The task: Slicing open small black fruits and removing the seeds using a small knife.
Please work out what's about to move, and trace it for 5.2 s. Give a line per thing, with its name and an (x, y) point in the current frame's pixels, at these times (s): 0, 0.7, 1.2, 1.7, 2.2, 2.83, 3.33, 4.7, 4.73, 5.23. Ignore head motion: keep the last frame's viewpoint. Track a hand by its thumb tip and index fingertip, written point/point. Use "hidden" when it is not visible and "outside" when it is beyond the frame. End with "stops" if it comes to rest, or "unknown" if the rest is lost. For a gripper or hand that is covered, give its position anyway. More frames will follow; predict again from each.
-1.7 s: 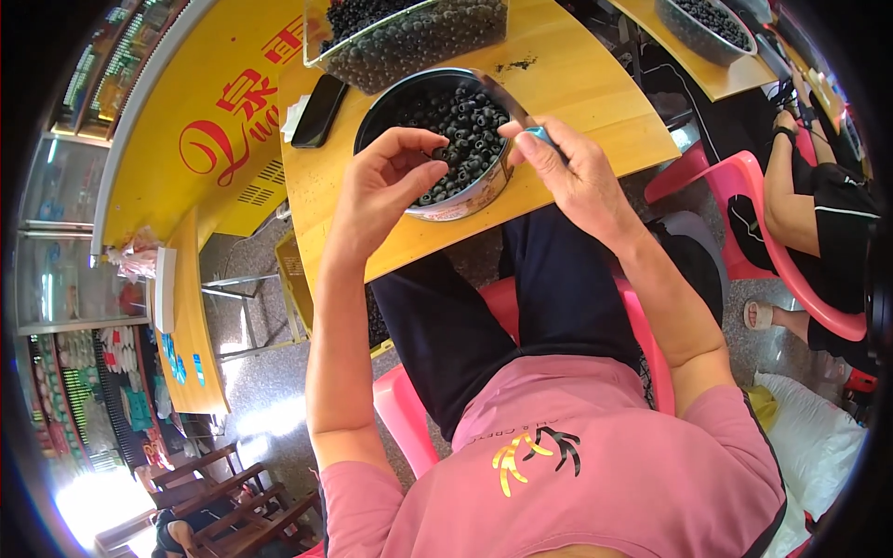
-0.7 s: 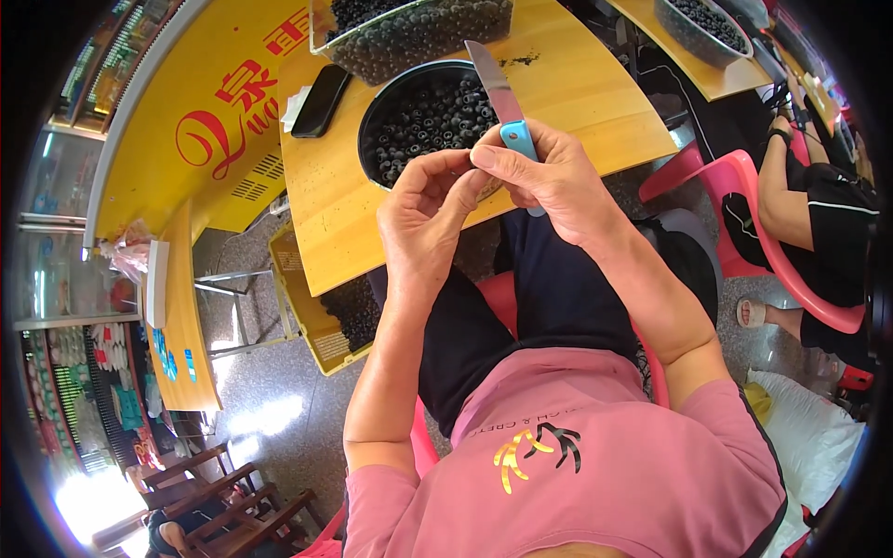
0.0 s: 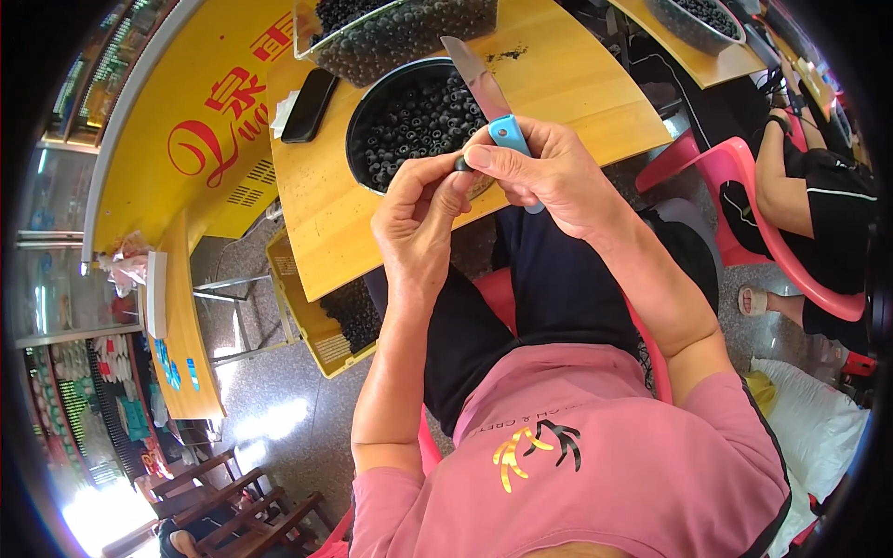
small knife with blue handle: (500, 117) (479, 166) (504, 115) (483, 136) (547, 101) (539, 117) (500, 116) (503, 125) stops
small black fruit: (462, 163) (467, 152) (459, 177) (448, 189) hidden hidden hidden hidden hidden hidden
left hand: (466, 177)/(465, 161) (463, 180)/(455, 164) (462, 191)/(456, 170) (453, 206)/(443, 181) (270, 274)/(258, 267) (438, 149)/(434, 133) (456, 166)/(453, 141) (453, 181)/(452, 157) stops
right hand: (482, 150)/(474, 160) (506, 173)/(488, 146) (506, 134)/(505, 119) (464, 171)/(461, 174) (534, 116)/(524, 126) (528, 133)/(517, 142) (475, 151)/(467, 143) (480, 152)/(470, 163) stops

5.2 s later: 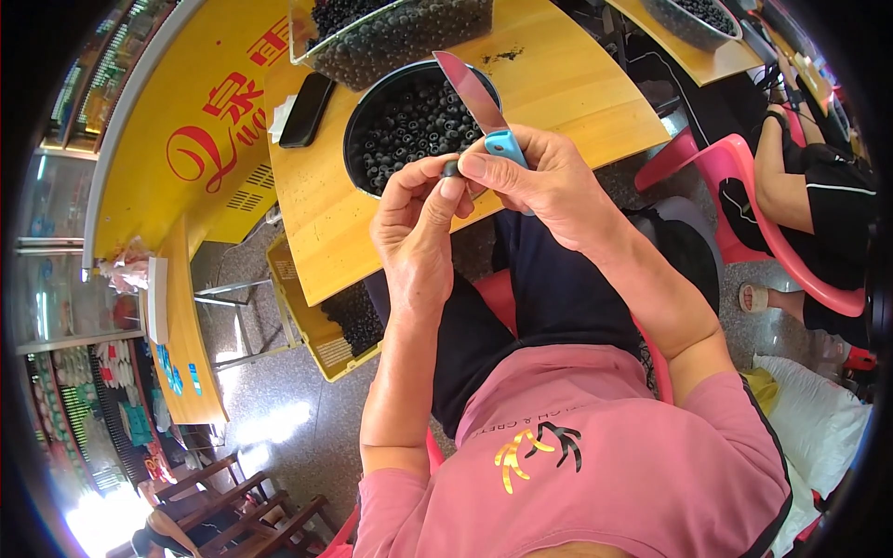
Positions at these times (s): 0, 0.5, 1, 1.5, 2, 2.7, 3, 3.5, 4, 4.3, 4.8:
small knife with blue handle: (495, 131) (473, 169) (478, 128) (457, 149) (540, 88) (542, 99) (514, 117) (490, 134) (485, 142) (485, 142) (470, 167)
small black fruit: (452, 169) (444, 159) (432, 185) (430, 189) (263, 288) hidden hidden hidden hidden hidden hidden
small black fruit: hidden hidden hidden hidden hidden hidden (448, 148) (447, 174) (452, 189) (456, 190) (443, 185)
left hand: (451, 183)/(447, 161) (439, 175)/(441, 152) (430, 203)/(429, 181) (427, 200)/(427, 182) (267, 291)/(253, 284) (457, 153)/(453, 137) (453, 160)/(446, 139) (456, 185)/(443, 165) (457, 202)/(450, 180) (453, 200)/(456, 180) (443, 195)/(444, 180)
right hand: (475, 159)/(465, 169) (485, 178)/(477, 148) (487, 143)/(483, 118) (444, 182)/(439, 186) (524, 105)/(507, 105) (528, 115)/(513, 114) (501, 131)/(484, 139) (469, 169)/(462, 165) (463, 184)/(466, 188) (467, 178)/(468, 187) (480, 177)/(477, 165)

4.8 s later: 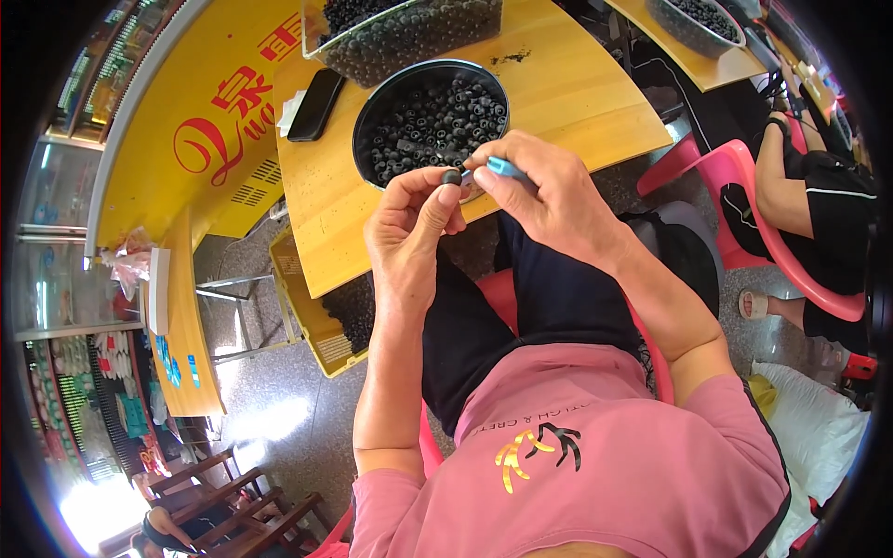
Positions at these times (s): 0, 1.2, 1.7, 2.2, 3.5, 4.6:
small knife with blue handle: (477, 162) (548, 85) (537, 86) (505, 105) (472, 134) (504, 121)
small black fruit: hidden hidden hidden (451, 132) (451, 167) (444, 179)
left hand: (451, 188)/(451, 174) (280, 274)/(262, 267) (456, 132)/(455, 122) (451, 149)/(436, 121) (456, 181)/(447, 162) (449, 194)/(443, 171)
right hand: (488, 172)/(485, 161) (547, 95)/(550, 86) (538, 93)/(537, 85) (494, 114)/(477, 137) (473, 149)/(472, 152) (502, 139)/(500, 126)

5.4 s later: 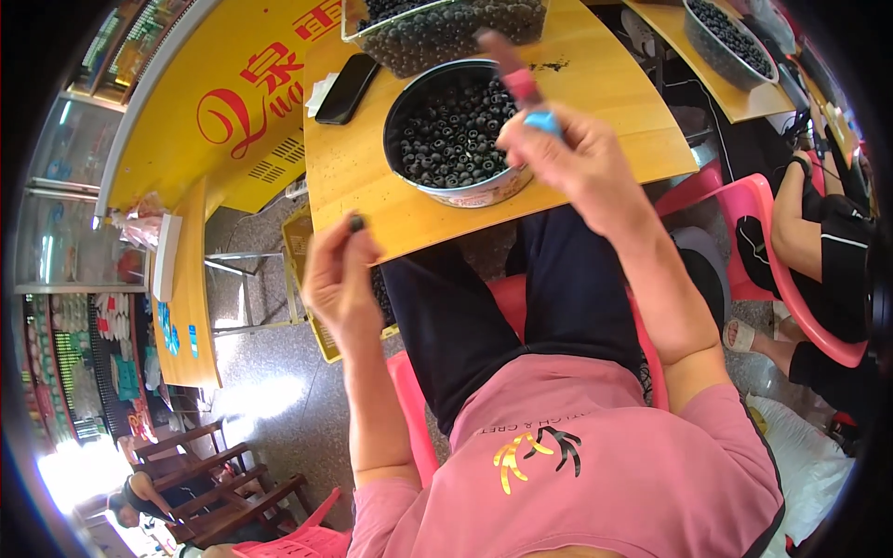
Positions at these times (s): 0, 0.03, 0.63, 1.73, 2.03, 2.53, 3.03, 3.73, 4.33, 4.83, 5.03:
small knife with blue handle: (532, 105) (546, 92) (574, 74) (528, 121) (535, 117) (543, 112) (512, 128) (487, 166) (474, 168) (492, 141) (500, 148)
small black fruit: (356, 223) (331, 231) hidden hidden hidden hidden hidden hidden hidden hidden hidden
small black fruit: hidden hidden hidden (500, 157) (490, 149) (501, 146) (458, 154) (456, 162) (444, 174) (454, 183) (462, 193)
left hand: (376, 235)/(367, 212) (347, 243)/(337, 224) (437, 165)/(442, 145) (512, 175)/(501, 134) (503, 167)/(486, 136) (509, 165)/(497, 139) (463, 167)/(461, 150) (458, 175)/(457, 160) (446, 187)/(445, 172) (459, 197)/(453, 172) (467, 212)/(458, 183)
right hand: (507, 146)/(495, 150) (522, 125)/(509, 131) (568, 86)/(549, 83) (516, 137)/(507, 149) (517, 135)/(508, 144) (521, 131)/(513, 141) (511, 150)/(503, 138) (504, 171)/(494, 150) (497, 175)/(490, 154) (469, 175)/(469, 184) (479, 171)/(472, 189)

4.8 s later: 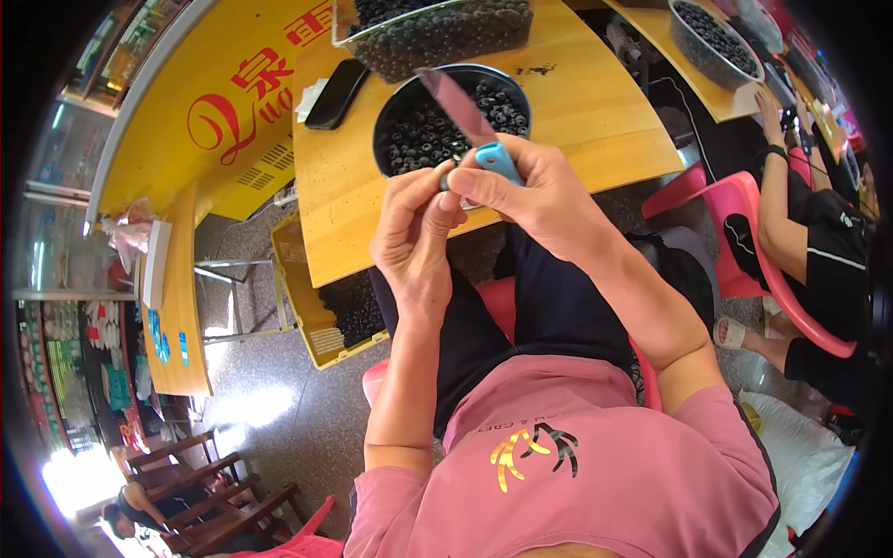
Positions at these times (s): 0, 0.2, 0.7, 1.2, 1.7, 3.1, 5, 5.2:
small knife with blue handle: (484, 141) (491, 149) (580, 76) (566, 81) (522, 114) (499, 143) (496, 162) (477, 203)
small black fruit: hidden hidden hidden hidden (467, 149) (460, 182) (457, 200) (451, 195)
left hand: (452, 197)/(446, 172) (459, 212)/(451, 183) (287, 232)/(272, 219) (466, 130)/(468, 114) (469, 160)/(464, 140) (461, 193)/(459, 178) (459, 211)/(453, 196) (451, 210)/(449, 192)
right hand: (462, 175)/(461, 183) (471, 170)/(464, 189) (568, 80)/(541, 86) (558, 90)/(531, 100) (505, 135)/(494, 133) (490, 163)/(482, 168) (475, 190)/(472, 199) (485, 207)/(482, 191)

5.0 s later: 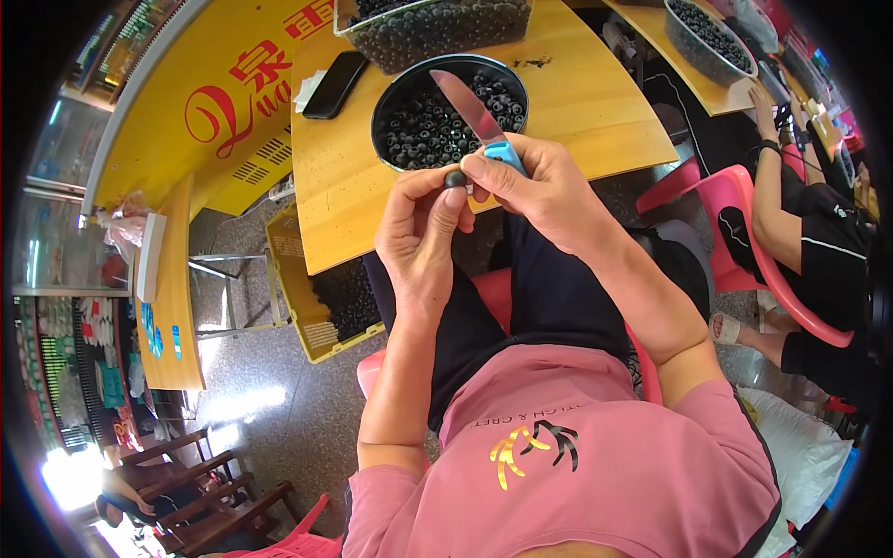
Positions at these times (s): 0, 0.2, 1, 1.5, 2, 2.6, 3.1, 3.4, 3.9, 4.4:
small knife with blue handle: (494, 142) (474, 182) (477, 180) (505, 139) (555, 73) (548, 97) (528, 107) (534, 114) (522, 111) (504, 128)
small black fruit: (455, 180) (449, 176) (455, 175) (411, 208) hidden hidden hidden hidden hidden hidden
small black fruit: hidden hidden hidden hidden hidden hidden hidden (496, 139) (486, 147) (466, 137)
left hand: (456, 192)/(450, 177) (449, 190)/(447, 173) (457, 190)/(454, 172) (416, 222)/(407, 201) (294, 220)/(282, 206) (441, 114)/(441, 98) (503, 147)/(491, 127) (504, 154)/(484, 137) (499, 160)/(482, 145) (468, 149)/(466, 137)
right hand: (473, 168)/(470, 179) (483, 186)/(480, 171) (496, 185)/(487, 161) (511, 147)/(506, 136) (548, 86)/(542, 81) (549, 110)/(546, 105) (510, 127)/(498, 132) (513, 130)/(498, 143) (502, 134)/(485, 123) (512, 136)/(504, 123)

